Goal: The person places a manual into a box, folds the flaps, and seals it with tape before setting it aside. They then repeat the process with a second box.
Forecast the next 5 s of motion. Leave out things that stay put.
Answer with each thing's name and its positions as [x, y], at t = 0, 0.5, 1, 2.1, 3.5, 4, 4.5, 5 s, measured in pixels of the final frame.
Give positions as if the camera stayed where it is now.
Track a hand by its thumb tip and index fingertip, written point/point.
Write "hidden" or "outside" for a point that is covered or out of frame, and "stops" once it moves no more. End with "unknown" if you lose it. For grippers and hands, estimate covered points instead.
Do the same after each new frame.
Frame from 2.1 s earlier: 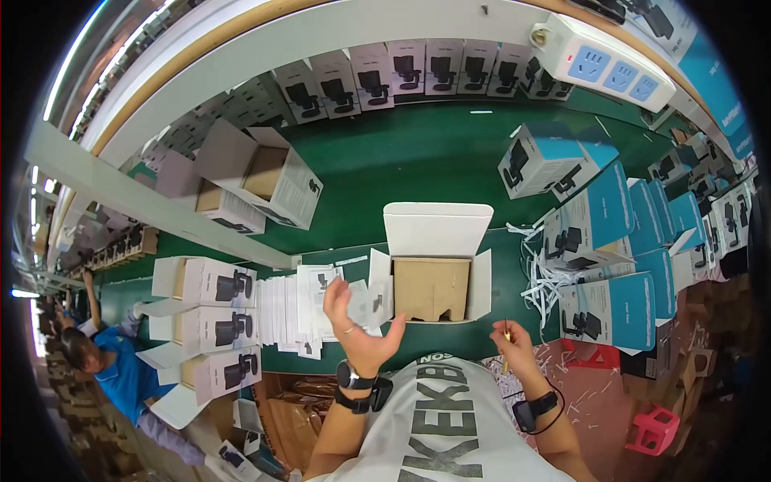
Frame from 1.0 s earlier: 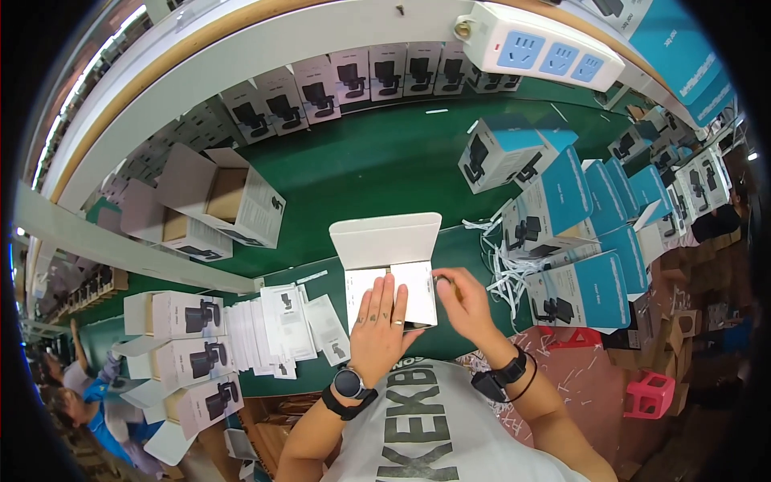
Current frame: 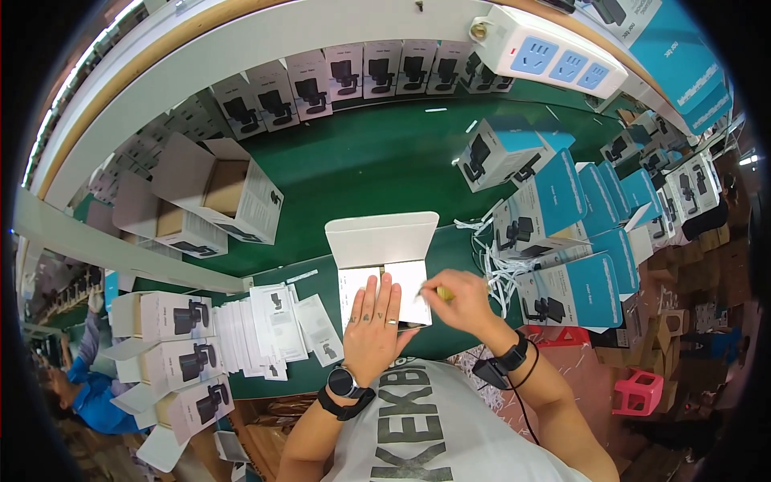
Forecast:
white and teal product box: [383, 286] [372, 290] [367, 285] [375, 303] [362, 318] [367, 309] [365, 304] [385, 292]
small yellow-handled tool: [440, 293] [484, 271] [409, 274] [439, 306] [383, 329] [465, 352] [432, 347] [471, 355]
left hand: [414, 332]/[396, 285] [404, 333]/[389, 297] [387, 340]/[390, 314] [391, 343]/[385, 307] [365, 349]/[354, 315] [347, 343]/[338, 315] [348, 346]/[343, 317] [397, 338]/[406, 294]
right hand: [426, 290]/[432, 283] [477, 265]/[482, 253] [347, 278]/[347, 273] [423, 309]/[416, 299] [363, 343]/[365, 333] [440, 352]/[445, 330] [420, 340]/[417, 322] [415, 333]/[415, 322]

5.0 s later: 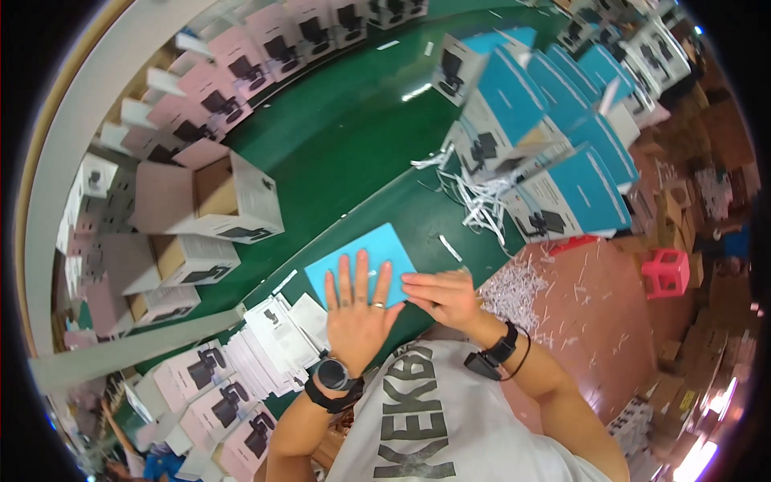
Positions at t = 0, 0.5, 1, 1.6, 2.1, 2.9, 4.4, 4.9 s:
white and teal product box: [361, 272] [378, 159] [394, 133] [426, 61] [435, 70] stops
white and teal product box: [225, 196] [225, 196] [225, 196] [225, 196] [275, 199] [392, 250] [378, 260] [380, 258]
small yellow-handled tool: [482, 298] [515, 290] [513, 296] [510, 302] [459, 251] hidden [422, 218] [429, 220]
white paper manual: [312, 321] [312, 321] [312, 321] [312, 321] [312, 321] [324, 334] hidden hidden
left hand: [398, 310]/[386, 264] [318, 151]/[294, 121] [341, 97]/[332, 72] [430, 90]/[408, 62] [254, 264]/[265, 238] [317, 330]/[300, 331] [415, 302]/[381, 262] unknown
right hand: [413, 299]/[408, 289] [503, 284]/[495, 282] [521, 287]/[516, 285] [508, 298]/[507, 283] [440, 251]/[438, 230] [420, 260]/[421, 237] [410, 220]/[413, 216] [414, 229]/[418, 225]

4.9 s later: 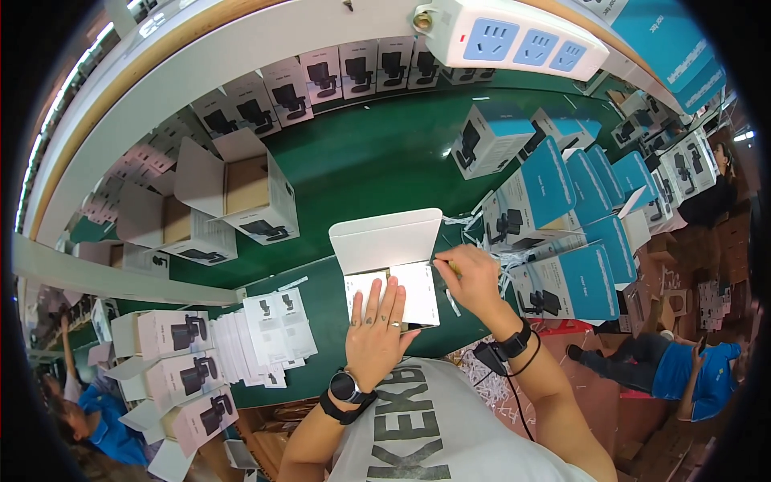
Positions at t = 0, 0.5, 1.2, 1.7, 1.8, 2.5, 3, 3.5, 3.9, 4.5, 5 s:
white and teal product box: [390, 286] [390, 287] [393, 285] [388, 277] [389, 276] [393, 287] [394, 311] [392, 311] [394, 306] [398, 298] [393, 298]
small yellow-handled tool: [451, 265] [441, 267] [433, 279] [419, 264] [420, 261] [465, 268] [415, 279] [385, 329] [502, 309] [458, 331] [451, 343]
right hand: [436, 268]/[440, 266] [425, 273]/[437, 266] [385, 284]/[384, 276] [366, 285]/[365, 281] [365, 286]/[364, 281] [458, 252]/[460, 227] [371, 319]/[367, 309] [378, 334]/[376, 326] [482, 315]/[488, 278] [436, 327]/[446, 313] [434, 332]/[436, 320]

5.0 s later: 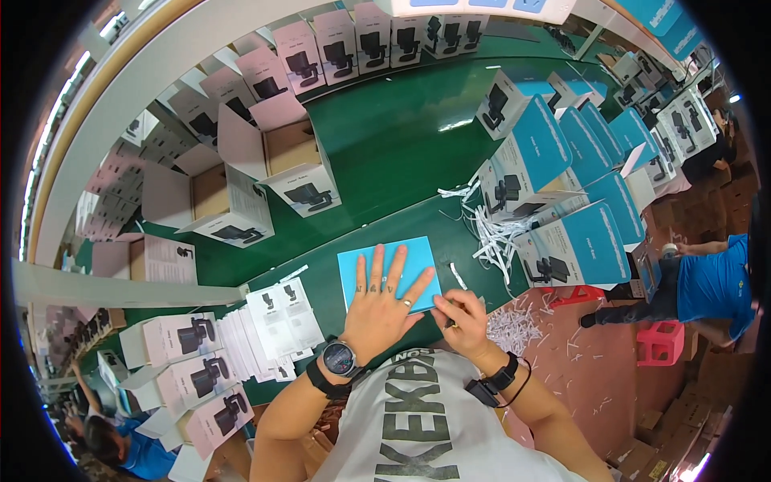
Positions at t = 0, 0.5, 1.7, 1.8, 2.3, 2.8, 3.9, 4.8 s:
white and teal product box: [389, 277] [395, 275] [385, 281] [384, 282] [386, 289] [400, 279] [481, 112] [466, 121]
white and teal product box: [294, 160] [294, 160] [294, 160] [294, 160] [294, 160] [294, 160] [294, 160] [413, 275]
small yellow-handled tool: [455, 321] [454, 322] [449, 318] [449, 317] hidden hidden [496, 341] hidden
left hand: [420, 323]/[436, 278] [410, 325]/[418, 260] [379, 325]/[343, 263] [377, 327]/[350, 267] [395, 335]/[400, 267] [393, 326]/[400, 267] [467, 130]/[447, 96] [292, 321]/[277, 322]
right hand: [437, 310]/[436, 297] [431, 313]/[432, 302] [432, 307]/[438, 301] [432, 309]/[437, 302] [422, 328]/[419, 315] [421, 317]/[417, 304] [500, 323]/[492, 317] [448, 269]/[447, 255]

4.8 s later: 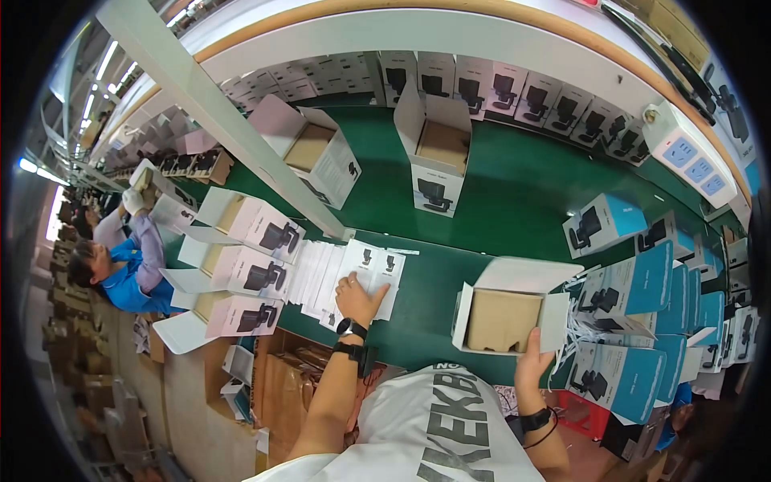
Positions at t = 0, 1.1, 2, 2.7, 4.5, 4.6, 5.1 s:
white and teal product box: [506, 316] [495, 305] [495, 302] [495, 300] [481, 301] stops
small yellow-handled tool: hidden [530, 371] [542, 313] [547, 332] hidden [538, 350] [484, 304]
left hand: [382, 284]/[368, 276] [449, 326]/[427, 279] [494, 353]/[512, 307] [493, 354]/[504, 311] [465, 355]/[485, 321] [470, 349]/[482, 322] [461, 334]/[467, 323]
right hand: [532, 329]/[537, 319] [525, 356]/[526, 347] [533, 307]/[539, 307] [535, 331]/[540, 320] [533, 329]/[530, 301] [520, 349]/[511, 323] [465, 315]/[467, 309]

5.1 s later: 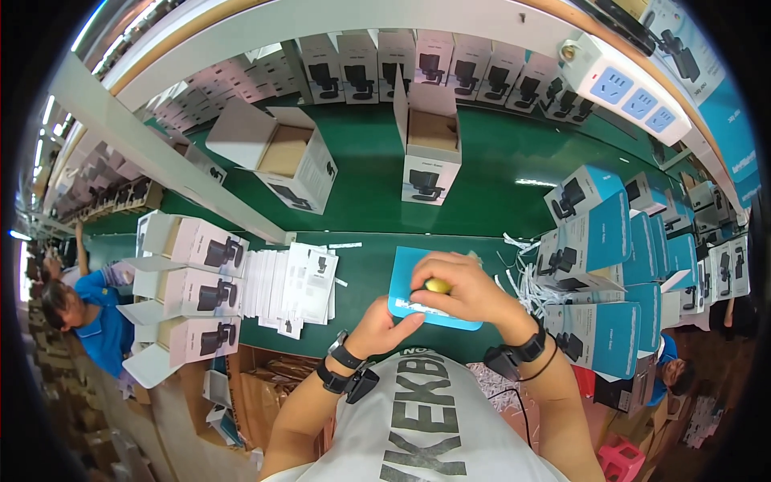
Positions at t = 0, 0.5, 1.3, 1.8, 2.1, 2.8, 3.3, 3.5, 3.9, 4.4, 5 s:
white and teal product box: [435, 287] [420, 283] [436, 288] [443, 281] [452, 279] [463, 274] [404, 172] [395, 140] [363, 155] stops
white and teal product box: [430, 145] [430, 145] [430, 145] [430, 145] [430, 145] [430, 145] [430, 145] [492, 135] [454, 169] [431, 279] [452, 282]
small yellow-handled tool: [436, 286] [430, 298] [422, 311] [477, 332] [479, 335] [472, 328] [512, 245] [501, 173] [482, 198] [453, 297] [585, 253]
white paper manual: [317, 286] [317, 286] [317, 286] [317, 286] [317, 286] [317, 286] [317, 286] [317, 286] [317, 286] [303, 286] [263, 287]
left hand: [420, 321]/[424, 309] [419, 324]/[423, 310] [416, 326]/[419, 298] [411, 311]/[404, 279] [408, 314]/[405, 289] [438, 317]/[459, 273] [402, 181]/[373, 146] [414, 156]/[375, 125] [402, 177]/[387, 149] [318, 302]/[294, 291] [286, 298]/[271, 274]
right hand: [418, 300]/[419, 293] [414, 312]/[411, 302] [422, 314]/[416, 305] [457, 328]/[470, 303] [464, 320]/[476, 305] [457, 319]/[461, 310] [499, 239]/[501, 229] [494, 170]/[500, 157] [475, 199]/[488, 203] [438, 298]/[442, 300] [597, 221]/[595, 218]

